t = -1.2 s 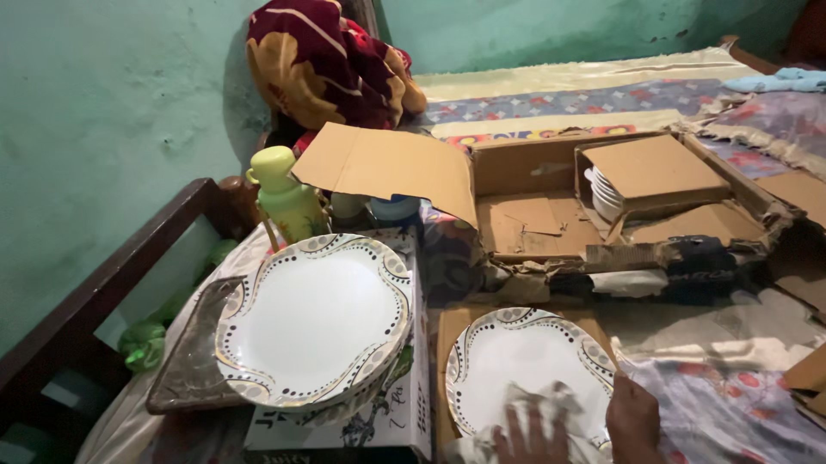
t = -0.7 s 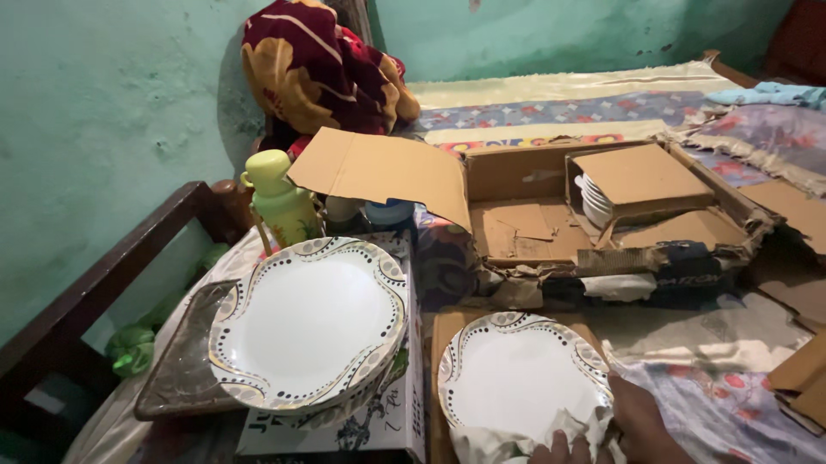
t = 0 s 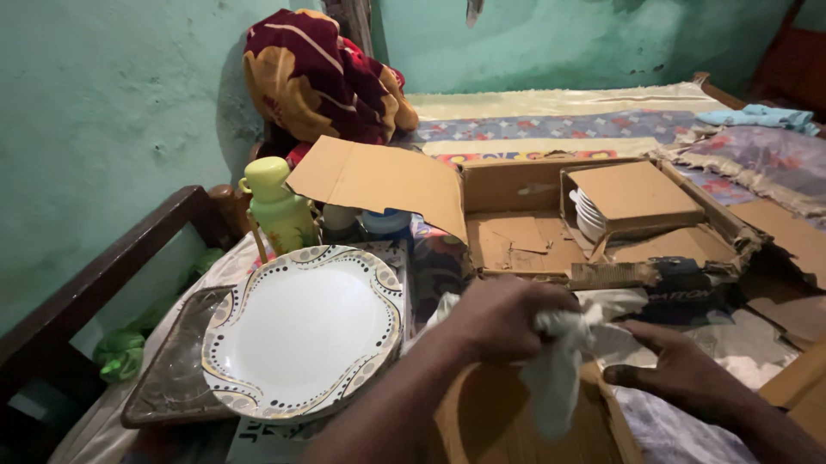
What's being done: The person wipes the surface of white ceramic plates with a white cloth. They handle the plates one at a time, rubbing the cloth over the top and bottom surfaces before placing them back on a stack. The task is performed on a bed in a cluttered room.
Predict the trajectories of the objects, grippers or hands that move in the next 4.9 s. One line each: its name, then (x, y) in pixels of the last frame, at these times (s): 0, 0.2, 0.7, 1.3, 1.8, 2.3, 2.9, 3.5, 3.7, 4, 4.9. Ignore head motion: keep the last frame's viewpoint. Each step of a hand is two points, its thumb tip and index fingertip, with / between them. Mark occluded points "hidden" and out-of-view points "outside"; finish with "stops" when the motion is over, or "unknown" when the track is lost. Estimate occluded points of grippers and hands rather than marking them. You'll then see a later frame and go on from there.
white plate with patterned rim: (549, 348) (555, 338) (564, 364) (561, 364) (547, 371) (553, 367) (551, 366) (538, 348) (543, 352) (550, 361) (530, 341)
white wiping cloth: (561, 354) (564, 280) (533, 295) (545, 308) (539, 307) (523, 312) (500, 387) (550, 375) (528, 355) (511, 365) (565, 362)
left hand: (559, 345)/(581, 305) (543, 277)/(560, 234) (524, 285)/(524, 256) (544, 289)/(533, 268) (553, 303)/(557, 275) (541, 296)/(526, 266) (498, 402)/(489, 360) (543, 374)/(547, 323) (530, 342)/(526, 293) (525, 373)/(492, 315) (557, 362)/(567, 303)
right hand: (609, 365)/(609, 332) (616, 340)/(608, 322) (606, 324)/(599, 317) (582, 319)/(571, 291) (562, 316)/(553, 290) (566, 331)/(560, 304) (588, 333)/(588, 316) (577, 321)/(557, 313) (572, 324)/(557, 318) (576, 331)/(561, 323) (611, 298)/(568, 312)

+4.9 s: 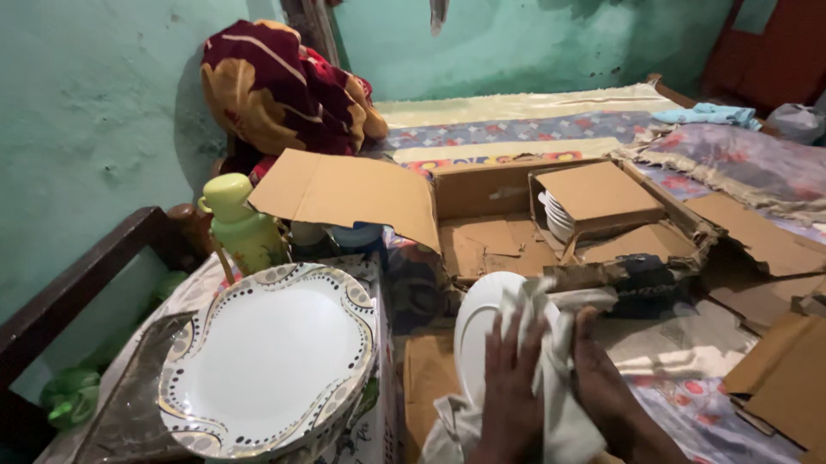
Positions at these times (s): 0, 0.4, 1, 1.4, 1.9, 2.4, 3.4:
white plate with patterned rim: (506, 358) (518, 378) (506, 372) (513, 375) (534, 369) (548, 348) (294, 311)
white wiping cloth: (542, 380) (473, 355) (506, 426) (478, 355) (479, 438) stops
left hand: (535, 378)/(542, 317) (485, 348)/(455, 319) (515, 403)/(490, 381) (486, 354)/(462, 353) (465, 354)/(476, 287) (491, 392)/(514, 386) (253, 411)/(283, 343)
right hand: (584, 310)/(543, 325) (539, 349)/(522, 352) (534, 349)/(518, 353) (533, 372)/(531, 359) (537, 415)/(512, 368) (570, 429)/(519, 374) (354, 391)/(307, 341)

